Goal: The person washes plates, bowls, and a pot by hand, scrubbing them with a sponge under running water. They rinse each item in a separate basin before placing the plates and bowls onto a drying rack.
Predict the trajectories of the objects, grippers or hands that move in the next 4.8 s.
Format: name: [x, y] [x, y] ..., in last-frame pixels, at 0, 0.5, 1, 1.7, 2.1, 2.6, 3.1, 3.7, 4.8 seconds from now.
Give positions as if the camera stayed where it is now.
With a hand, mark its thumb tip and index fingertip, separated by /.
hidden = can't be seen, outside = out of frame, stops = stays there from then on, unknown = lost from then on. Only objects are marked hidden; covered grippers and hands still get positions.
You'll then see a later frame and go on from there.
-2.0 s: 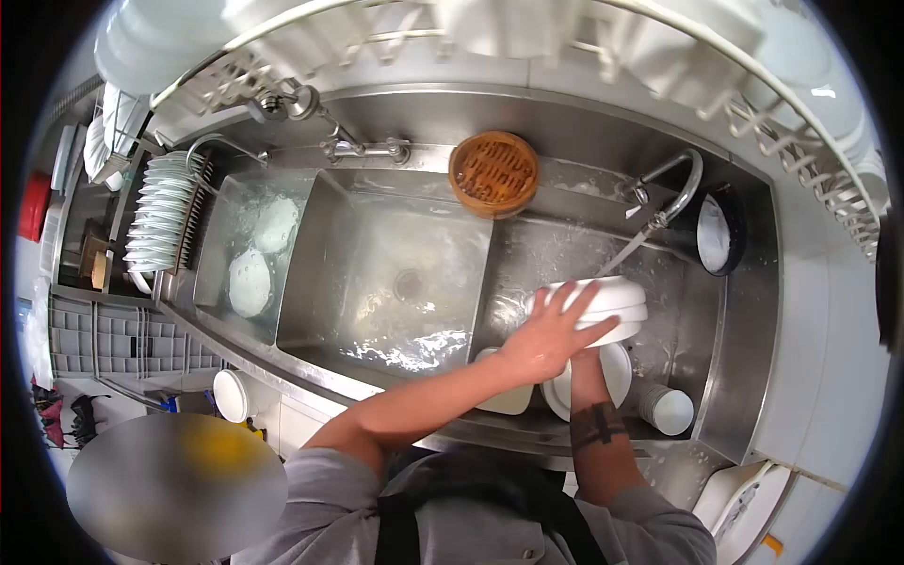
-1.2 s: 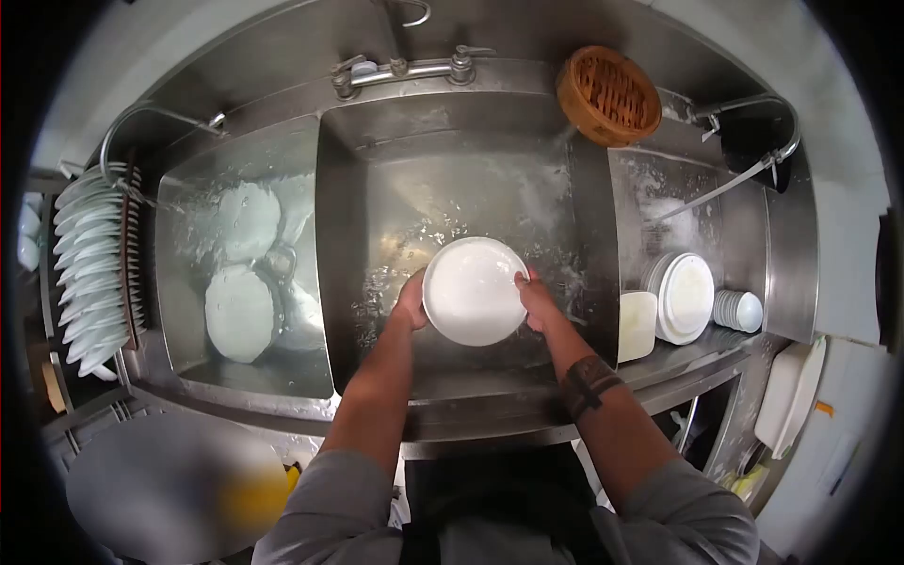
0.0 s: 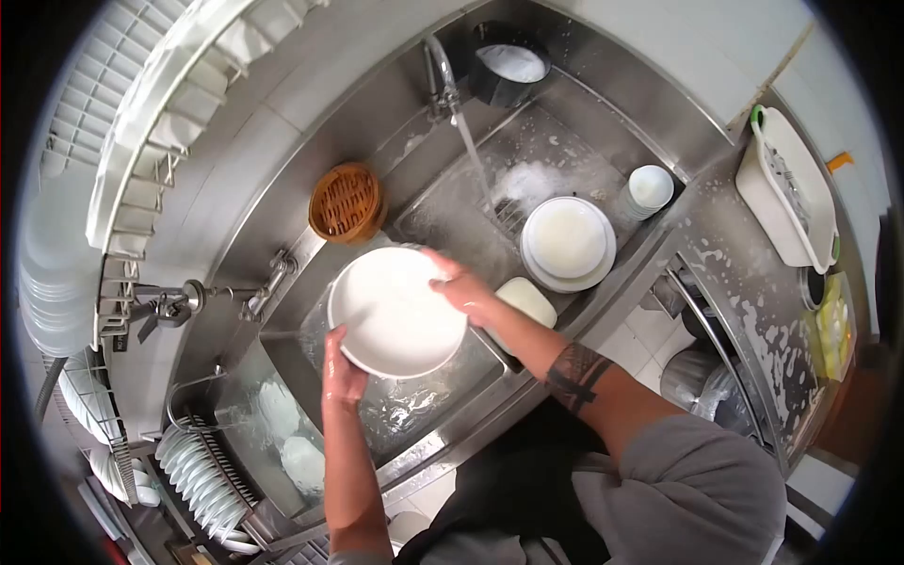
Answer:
stack of round white plates: [397, 312] [506, 216] [319, 350] [308, 458] [297, 467] stops
square white dish: [524, 308] [524, 308] [524, 308] [524, 308] [524, 308] [524, 308] [510, 308] [467, 197] [481, 237]
left hand: [338, 321]/[359, 310] [535, 256]/[479, 220] [288, 379]/[287, 344] [321, 454]/[318, 449] [278, 439]/[281, 437] [459, 340]/[452, 318] [497, 275]/[493, 274] [441, 196]/[436, 198] [451, 227]/[453, 230]
right hand: [428, 278]/[423, 247] [501, 226]/[495, 217] [354, 308]/[351, 274] [297, 454]/[291, 434] [286, 452]/[292, 448] [473, 237]/[477, 235] [523, 303]/[529, 298] [520, 85]/[514, 66] [508, 209]/[501, 200]

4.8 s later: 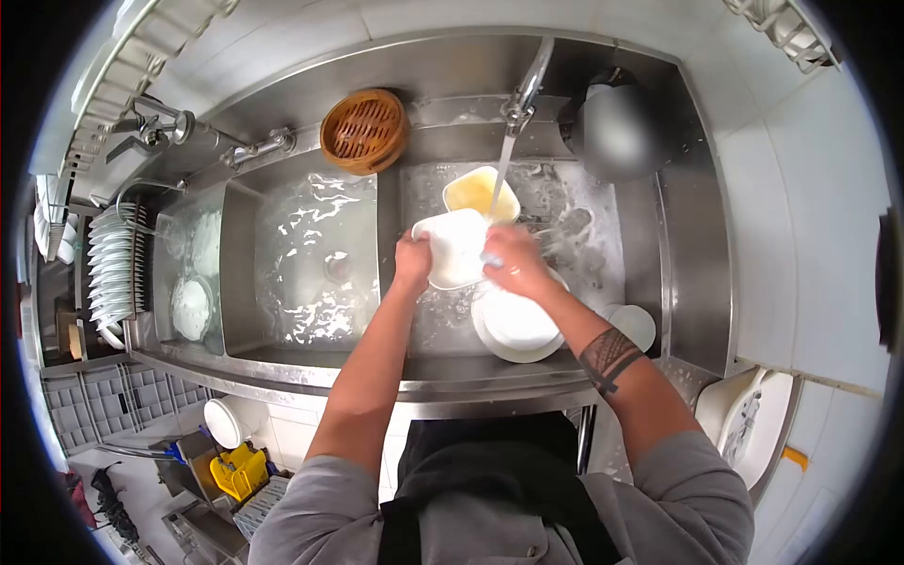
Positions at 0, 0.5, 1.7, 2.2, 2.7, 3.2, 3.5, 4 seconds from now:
blue-green sponge: [493, 260] [488, 246] [618, 107] [622, 135] [467, 183] [494, 198] [453, 233] hidden
square white dish: [453, 249] [463, 276] [441, 289] [448, 298] stops
square white dish: [480, 195] [480, 195] [480, 195] [485, 201] [474, 231] [465, 210] [438, 229] [462, 239]
left hand: [429, 225]/[432, 226] [435, 265]/[437, 258] [422, 286]/[412, 270] [508, 222]/[500, 164] [468, 180]/[506, 185] [458, 212]/[459, 205] [406, 209]/[423, 212] [424, 218]/[432, 229]
right hand: [487, 253]/[488, 240] [466, 248]/[477, 236] [613, 108]/[626, 86] [619, 132]/[613, 108] [463, 180]/[467, 155] [493, 196]/[502, 167] [460, 242]/[451, 242] [438, 254]/[436, 246]

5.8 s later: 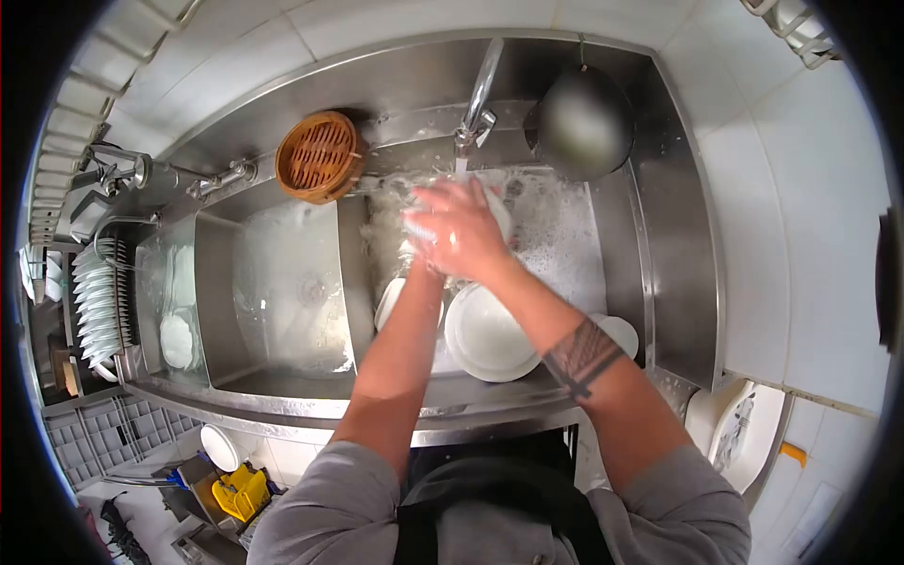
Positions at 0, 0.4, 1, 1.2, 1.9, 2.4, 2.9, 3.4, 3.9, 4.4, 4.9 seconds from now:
blue-green sponge: [421, 226] [449, 211] [439, 282] [436, 301] [434, 259] [432, 223] [464, 222] [406, 247] [484, 200] [589, 144] [581, 113]
square white dish: [476, 223] [421, 237] [410, 287] [381, 316] [384, 330] [384, 330] [384, 330] [384, 330] [384, 330] hidden hidden
square white dish: hidden hidden [415, 242] [415, 242] [450, 227] [443, 250] [433, 263] [444, 245] [428, 295] [415, 321] [415, 321]
square white dish: hidden hidden hidden hidden hidden hidden [423, 229] [423, 229] [423, 229] [423, 229] [448, 225]
left hand: [432, 186]/[466, 173] [427, 230]/[417, 234] [402, 247]/[412, 253] [384, 273]/[379, 274] [484, 236]/[447, 185] [415, 198]/[458, 185] [424, 251]/[429, 236] [391, 244]/[397, 243] [429, 304]/[429, 327] [441, 330]/[439, 362] [468, 228]/[436, 194]
right hand: [450, 205]/[448, 176] [438, 227]/[453, 189] [407, 265]/[401, 258] [435, 300]/[433, 294] [564, 145]/[560, 132] [428, 222]/[427, 200] [459, 230]/[476, 202] [407, 274]/[403, 272] [447, 281]/[423, 277] [579, 135]/[601, 120] [587, 119]/[584, 103]

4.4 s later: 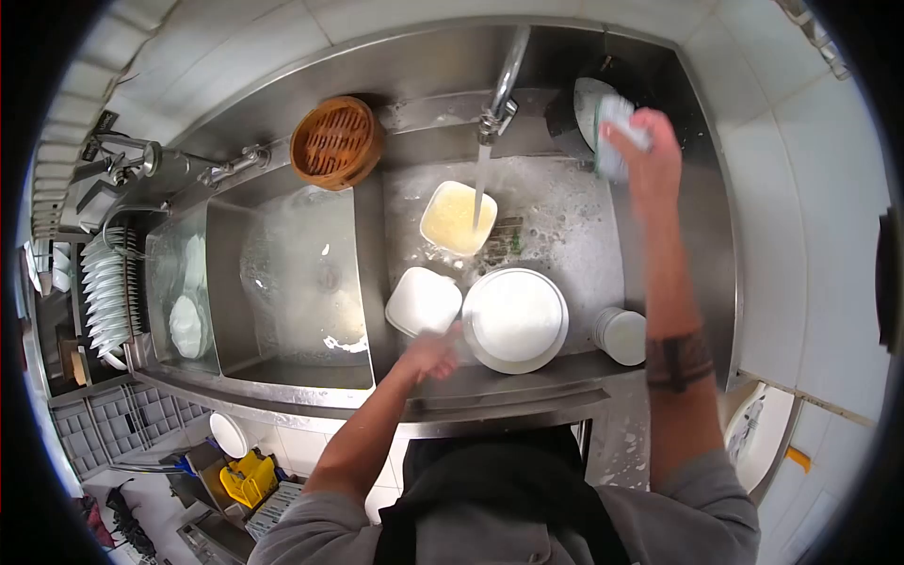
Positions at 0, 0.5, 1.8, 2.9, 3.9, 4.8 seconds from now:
blue-green sponge: [616, 136] [606, 104] [445, 246] [559, 150] [503, 199] hidden
square white dish: [458, 218] [468, 213] [440, 274] [431, 314] stops
square white dish: hidden hidden [443, 216] [458, 193] [445, 225] [508, 232]
left hand: [459, 320]/[455, 353] [488, 217]/[454, 181] [416, 240]/[423, 242] [459, 159]/[474, 176] [438, 224]/[431, 213] [455, 191]/[470, 207]
right hand: [606, 126]/[628, 112] [612, 111]/[609, 94] [447, 240]/[445, 239] [556, 167]/[555, 133] [486, 211]/[507, 178] [466, 233]/[462, 222]

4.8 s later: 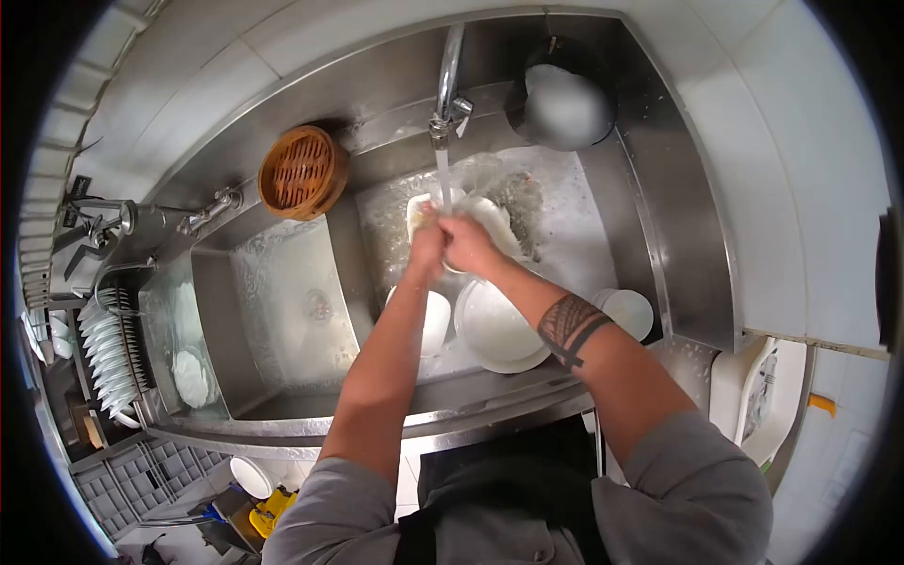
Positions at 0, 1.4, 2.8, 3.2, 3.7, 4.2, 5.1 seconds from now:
blue-green sponge: hidden [467, 280] [498, 233] [554, 251] [469, 198] [445, 218] [524, 235]
square white dish: [482, 232] [416, 297] [410, 320] [410, 320] [410, 320] [410, 320] hidden
square white dish: [421, 215] [421, 215] [442, 204] [430, 205] [463, 252] [472, 261] [411, 321]
left hand: [424, 201]/[443, 214] [385, 291]/[382, 289] [487, 206]/[450, 167] [455, 206]/[429, 175] [432, 221]/[481, 206] [422, 229]/[446, 225] [407, 276]/[393, 266]
right hand: [443, 240]/[437, 230] [457, 270]/[456, 267] [495, 233]/[495, 218] [554, 241]/[551, 231] [453, 215]/[460, 211] [439, 247]/[448, 210] [537, 234]/[528, 211]

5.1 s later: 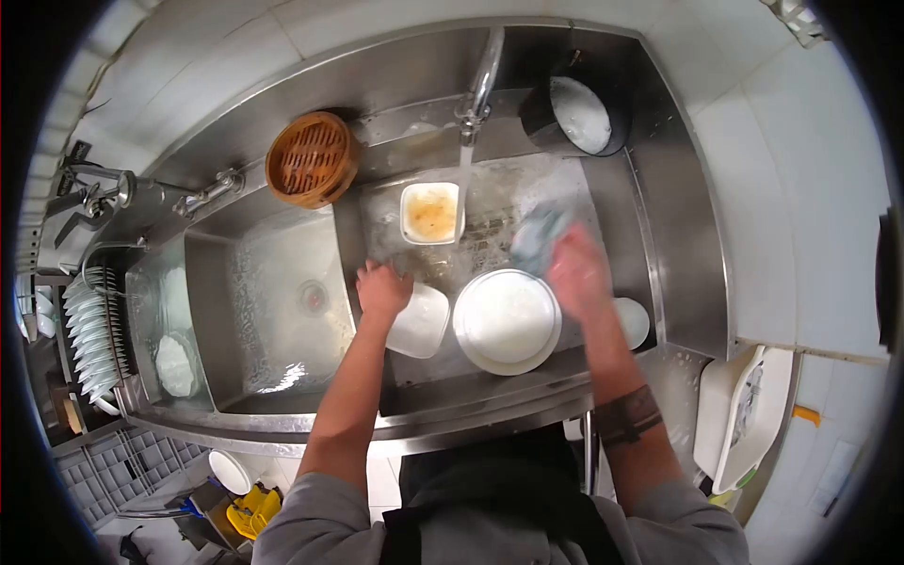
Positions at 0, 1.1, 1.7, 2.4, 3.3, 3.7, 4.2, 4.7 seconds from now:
blue-green sponge: [540, 237] [474, 208] [417, 286] [501, 266] [454, 222] [474, 218] [439, 253] [595, 98]
square white dish: [431, 213] [462, 256] [403, 278] [412, 317] [416, 323] [416, 323] [416, 323] hidden
square white dish: hidden [453, 223] [453, 223] [453, 223] [506, 218] [439, 228] [452, 279] [413, 318]
left hand: [412, 272]/[397, 261] [425, 220]/[470, 208] [365, 242]/[393, 244] [401, 292]/[384, 276] [437, 202]/[474, 188] [433, 223]/[410, 226] [414, 241]/[424, 248] [408, 284]/[388, 275]
right hand: [553, 237]/[545, 214] [449, 221]/[461, 211] [420, 290]/[421, 288] [508, 260]/[507, 253] [462, 218]/[456, 191] [448, 241]/[480, 205] [433, 266]/[430, 257] [596, 97]/[612, 75]

